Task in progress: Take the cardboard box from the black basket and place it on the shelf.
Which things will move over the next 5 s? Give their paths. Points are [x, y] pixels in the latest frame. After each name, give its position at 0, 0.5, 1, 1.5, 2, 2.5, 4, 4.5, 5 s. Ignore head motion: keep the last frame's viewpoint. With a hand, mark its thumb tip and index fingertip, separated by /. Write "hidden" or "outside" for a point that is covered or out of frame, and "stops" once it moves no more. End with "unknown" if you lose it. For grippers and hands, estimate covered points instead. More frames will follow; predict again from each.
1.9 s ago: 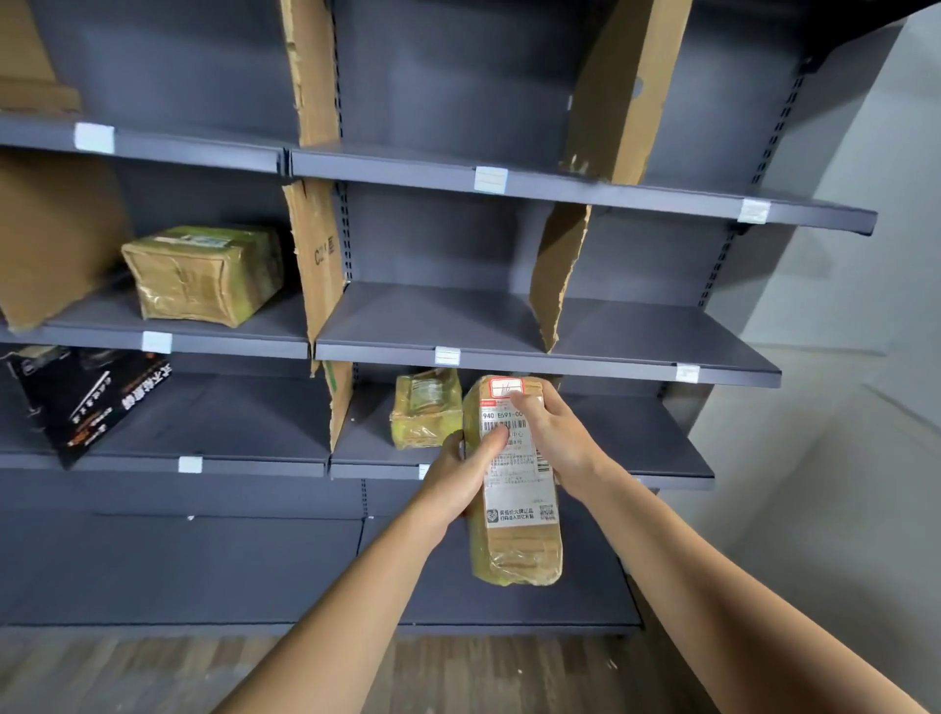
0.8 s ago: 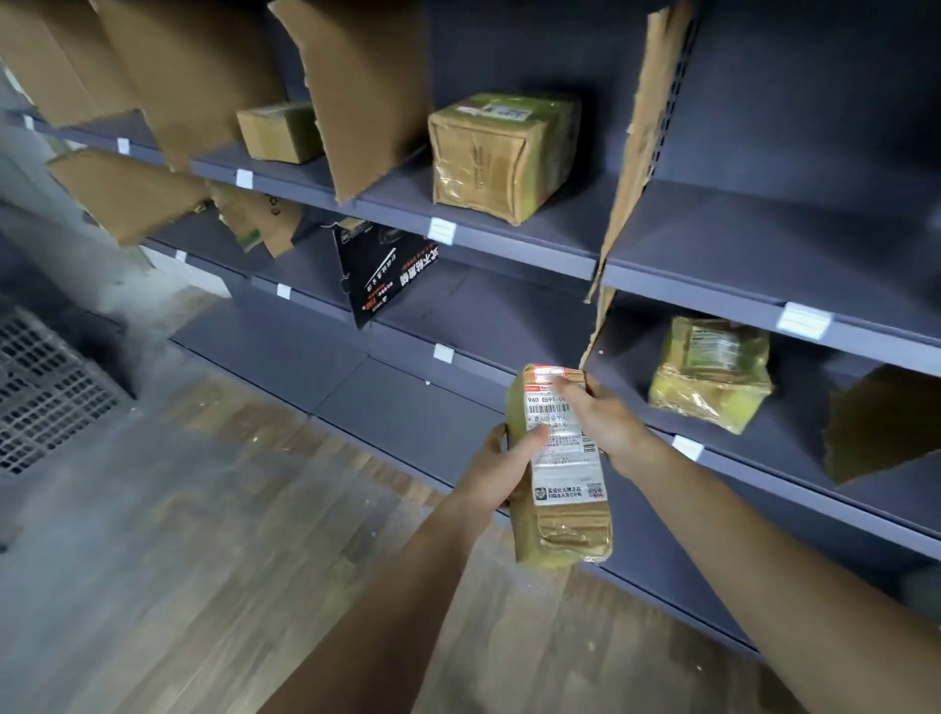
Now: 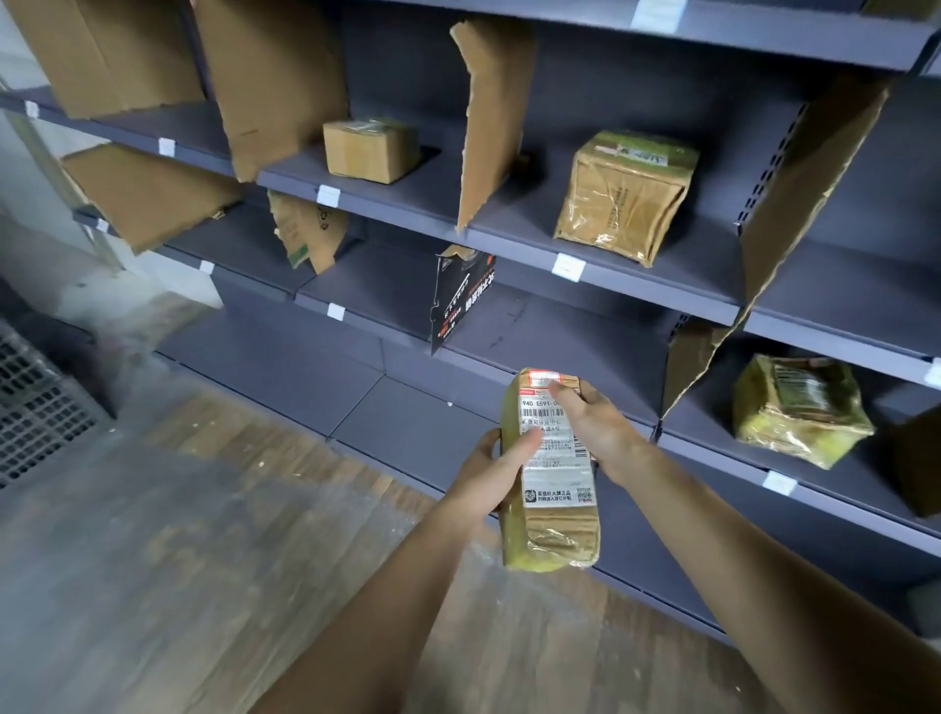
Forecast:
long yellow-taped cardboard box: [550, 470] [389, 413] [334, 328] [319, 288] [342, 273] [353, 253] hidden hidden hidden
left hand: [539, 428]/[529, 437] [373, 375]/[384, 389] [325, 298]/[338, 321] [323, 273]/[333, 300] [322, 290]/[329, 288] [333, 262]/[347, 267] [671, 710]/[730, 692] unknown
right hand: [546, 380]/[542, 393] [387, 342]/[393, 353] [344, 286]/[341, 297] [307, 276]/[307, 292] [337, 281]/[350, 286] [357, 263]/[357, 271] outside unknown

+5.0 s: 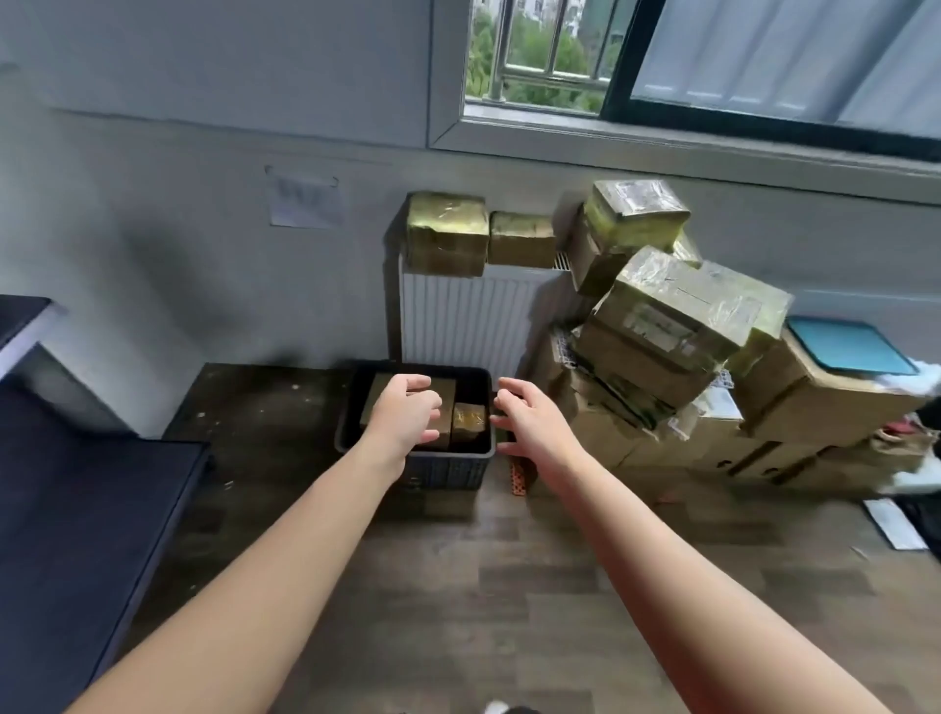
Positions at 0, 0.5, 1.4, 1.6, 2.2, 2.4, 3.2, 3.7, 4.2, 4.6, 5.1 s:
large flat brown cardboard box: [412, 406] [412, 406] [411, 402] [411, 405] [409, 390] [407, 381] [417, 380] [422, 385] [413, 380] [412, 368] [406, 375]
left hand: [429, 395]/[430, 376] [428, 316]/[422, 309] [378, 396]/[371, 392] [380, 402]/[372, 400] [358, 367]/[361, 396] [363, 357]/[360, 382] [377, 391]/[368, 379] [384, 372]/[375, 372] [373, 382]/[361, 382] [377, 365]/[366, 355] [363, 364]/[359, 362]
right hand: [501, 391]/[496, 378] [476, 318]/[471, 319] [444, 393]/[448, 401] [446, 396]/[450, 404] [457, 371]/[455, 384] [462, 362]/[449, 381] [453, 372]/[462, 377] [454, 375]/[463, 385] [450, 356]/[451, 359] [438, 337]/[439, 339] [444, 356]/[447, 360]

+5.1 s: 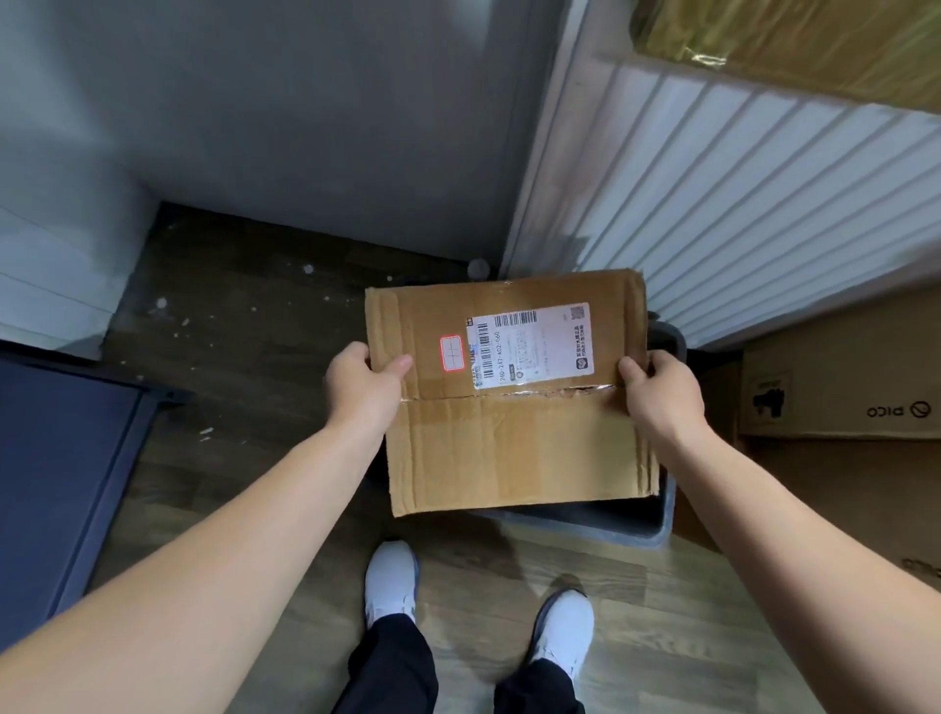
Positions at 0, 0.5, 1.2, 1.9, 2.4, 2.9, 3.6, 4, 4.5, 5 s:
large flat brown cardboard box: [513, 392] [471, 402] hidden hidden hidden hidden hidden hidden hidden hidden
left hand: [405, 353]/[396, 352] [436, 262]/[429, 265] unknown
right hand: [627, 356]/[627, 356] [504, 352]/[540, 280] unknown

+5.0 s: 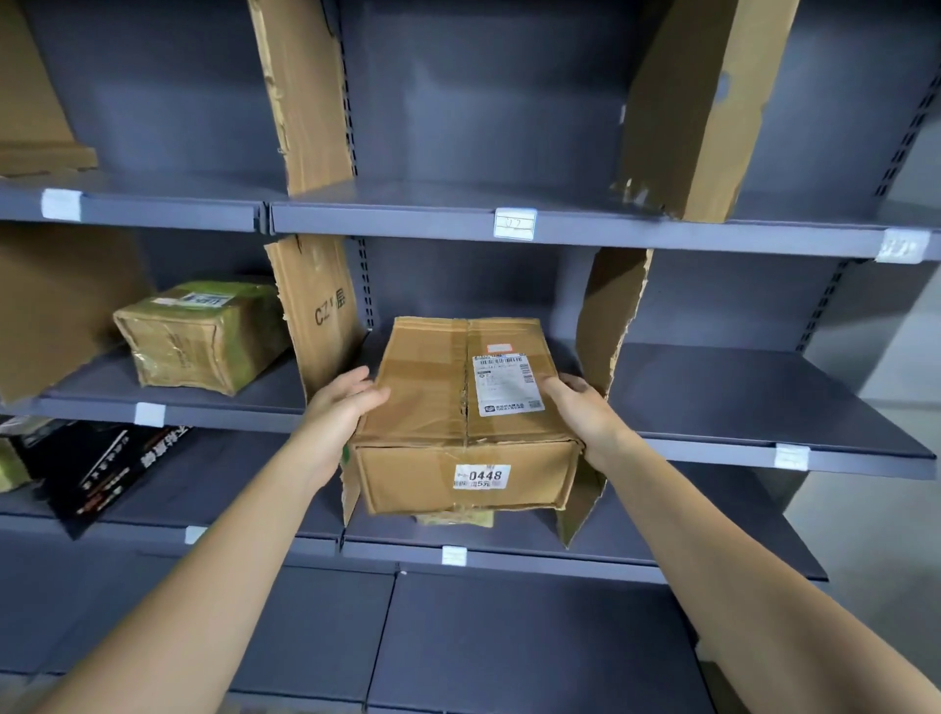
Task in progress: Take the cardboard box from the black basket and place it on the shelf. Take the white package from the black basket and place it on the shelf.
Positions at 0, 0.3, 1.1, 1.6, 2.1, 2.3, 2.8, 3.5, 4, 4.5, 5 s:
large flat brown cardboard box: [465, 412] [451, 380] [422, 335] [469, 378] hidden hidden hidden hidden hidden hidden hidden
left hand: [391, 388]/[376, 365] [415, 420]/[409, 369] [436, 390]/[441, 369] [756, 613]/[769, 560] outside unknown
right hand: [539, 373]/[549, 378] [526, 359]/[546, 353] [515, 358]/[546, 350] [819, 559]/[829, 544] unknown

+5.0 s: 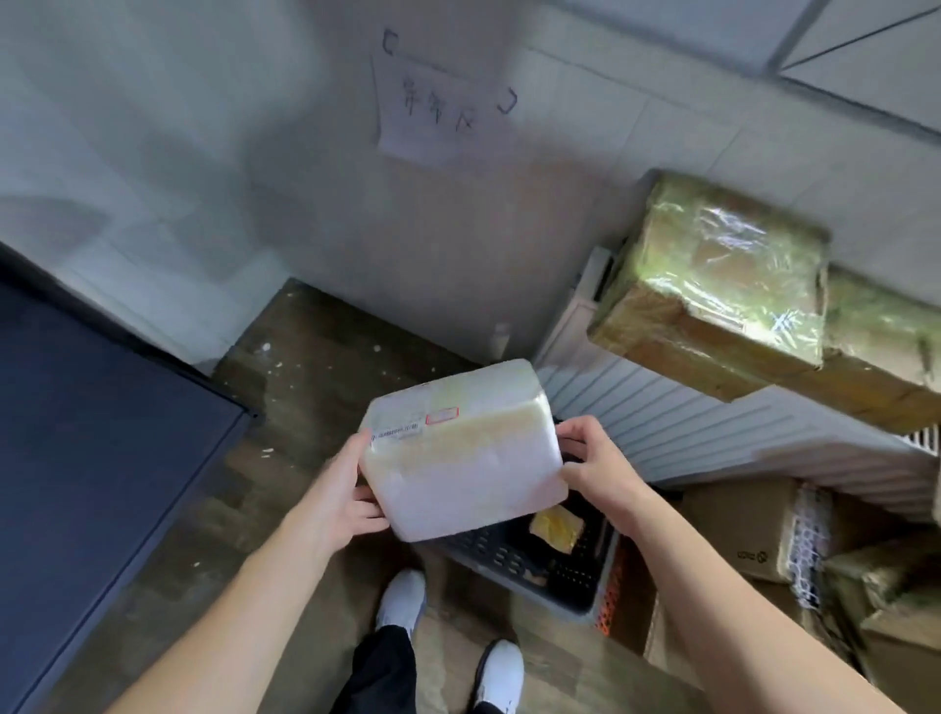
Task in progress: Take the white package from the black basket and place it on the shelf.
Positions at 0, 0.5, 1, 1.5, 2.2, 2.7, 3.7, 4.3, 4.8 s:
white foam package: [463, 450] [431, 353] [400, 202] outside hidden hidden hidden hidden hidden
left hand: [374, 427]/[382, 449] [313, 382]/[304, 369] [211, 291]/[185, 278] outside unknown
right hand: [554, 472]/[550, 433] [553, 299]/[549, 339] [569, 93]/[575, 109] outside unknown

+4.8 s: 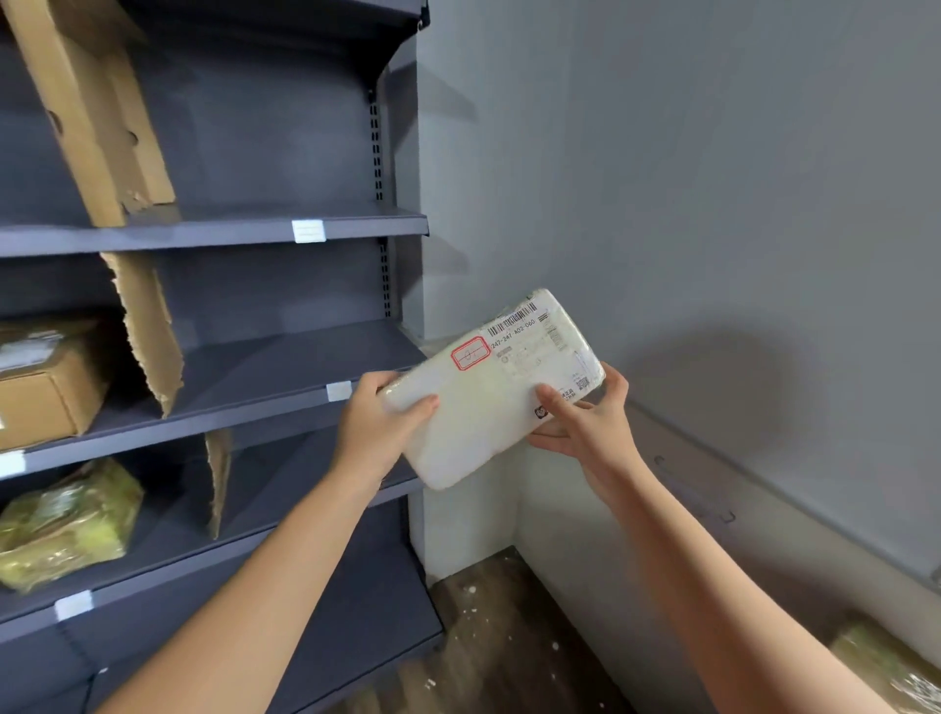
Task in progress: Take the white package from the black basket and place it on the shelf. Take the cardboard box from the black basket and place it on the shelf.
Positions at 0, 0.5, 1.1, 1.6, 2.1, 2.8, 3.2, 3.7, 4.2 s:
white foam package: [493, 387] [346, 286] [233, 178] [276, 155] [288, 157] [267, 153] [267, 153] hidden hidden
left hand: [434, 398]/[408, 376] [313, 335]/[254, 284] [236, 249]/[155, 159] [231, 154]/[199, 125] [238, 181]/[230, 160] [299, 174]/[299, 145] [444, 291]/[451, 272] [697, 489]/[709, 471] [772, 698]/[787, 684]
right hand: [535, 392]/[578, 367] [422, 292]/[457, 284] [343, 175]/[376, 186] [357, 159]/[371, 135] [344, 169]/[349, 147] [380, 176]/[385, 164] [517, 299]/[517, 291] [802, 528]/[788, 509] outside

